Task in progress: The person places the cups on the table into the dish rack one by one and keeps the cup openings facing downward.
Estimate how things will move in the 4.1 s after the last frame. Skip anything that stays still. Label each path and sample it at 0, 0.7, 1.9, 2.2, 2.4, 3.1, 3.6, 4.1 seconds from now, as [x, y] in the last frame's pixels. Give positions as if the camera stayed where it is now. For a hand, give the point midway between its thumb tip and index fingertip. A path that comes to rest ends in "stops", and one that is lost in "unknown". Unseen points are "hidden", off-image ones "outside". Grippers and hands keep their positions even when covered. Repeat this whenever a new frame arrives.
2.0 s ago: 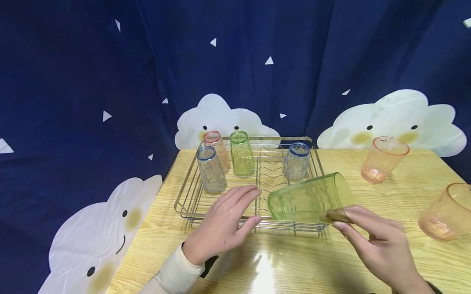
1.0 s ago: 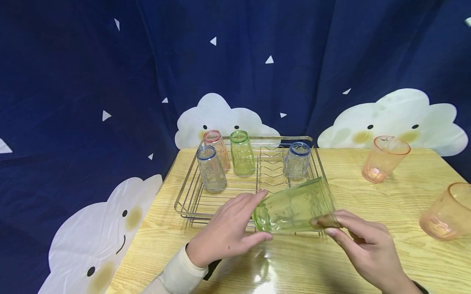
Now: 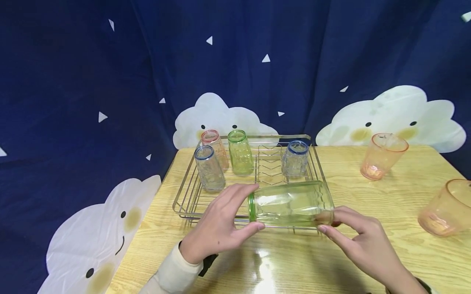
green translucent cup: [290, 204] [275, 198] [248, 174] [242, 170] [239, 169] [234, 167] [235, 173] [236, 175]
left hand: [264, 206] [253, 198] [234, 174] [231, 169] [230, 166] [234, 161] [237, 160] [238, 160]

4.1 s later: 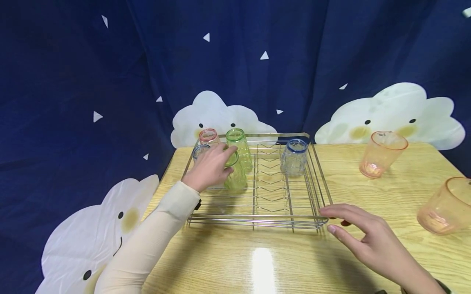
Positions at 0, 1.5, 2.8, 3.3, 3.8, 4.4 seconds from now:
right hand: [326, 221] [322, 223] [328, 221] [330, 216] [337, 209] [347, 200]

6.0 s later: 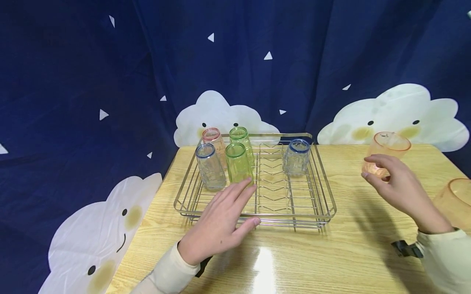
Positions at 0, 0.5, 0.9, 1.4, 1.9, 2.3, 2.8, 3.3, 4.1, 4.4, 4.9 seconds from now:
pink translucent cup: [385, 154] [385, 154] [385, 154] [385, 154] [383, 156] [383, 157] [385, 158] [383, 158] [379, 149] [379, 149] [375, 153]
right hand: [366, 166] [380, 154] [381, 152] [382, 152] [381, 157] [378, 159] [380, 159] [383, 157] [386, 151] [387, 154] [384, 162]

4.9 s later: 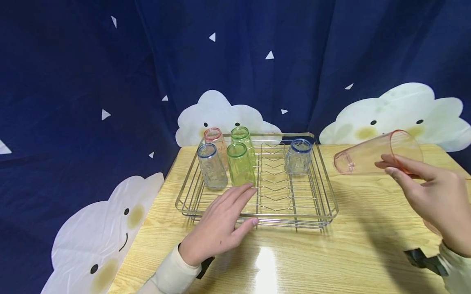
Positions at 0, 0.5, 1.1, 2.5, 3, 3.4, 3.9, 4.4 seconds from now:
pink translucent cup: [377, 154] [370, 158] [352, 172] [302, 197] [295, 200] [292, 201] [291, 198] [286, 200]
right hand: [387, 162] [384, 169] [373, 185] [331, 211] [327, 212] [325, 213] [323, 212] [320, 217]

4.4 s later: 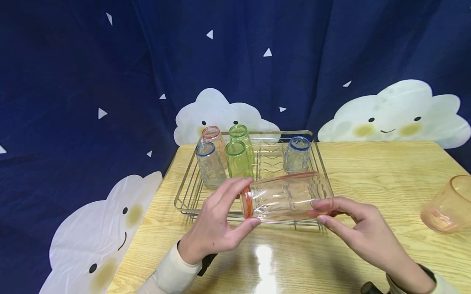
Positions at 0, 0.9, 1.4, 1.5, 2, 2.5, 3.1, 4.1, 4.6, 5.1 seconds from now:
pink translucent cup: [285, 198] [271, 197] [246, 185] [241, 184] [225, 180] [217, 183] [213, 188] stops
left hand: [260, 199] [251, 193] [235, 182] [232, 180] [221, 172] [215, 170] [213, 176] [209, 175] stops
right hand: [318, 215] [322, 217] [337, 211] [339, 211] [346, 210] [353, 208] [352, 209] [353, 210] [358, 211] [366, 210]

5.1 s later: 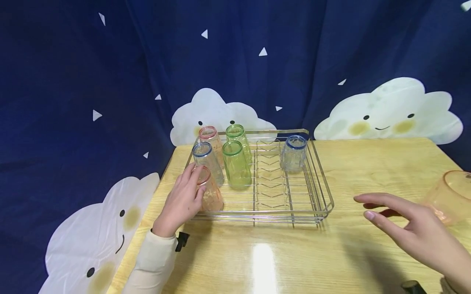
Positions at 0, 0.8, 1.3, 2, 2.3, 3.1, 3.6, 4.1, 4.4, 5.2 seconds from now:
left hand: [206, 176] [206, 175] [205, 175] [211, 175] [210, 176] [224, 183] [234, 192] [240, 200] stops
right hand: [363, 207] [386, 196] [404, 191] [424, 184] [429, 180] [436, 180] unknown

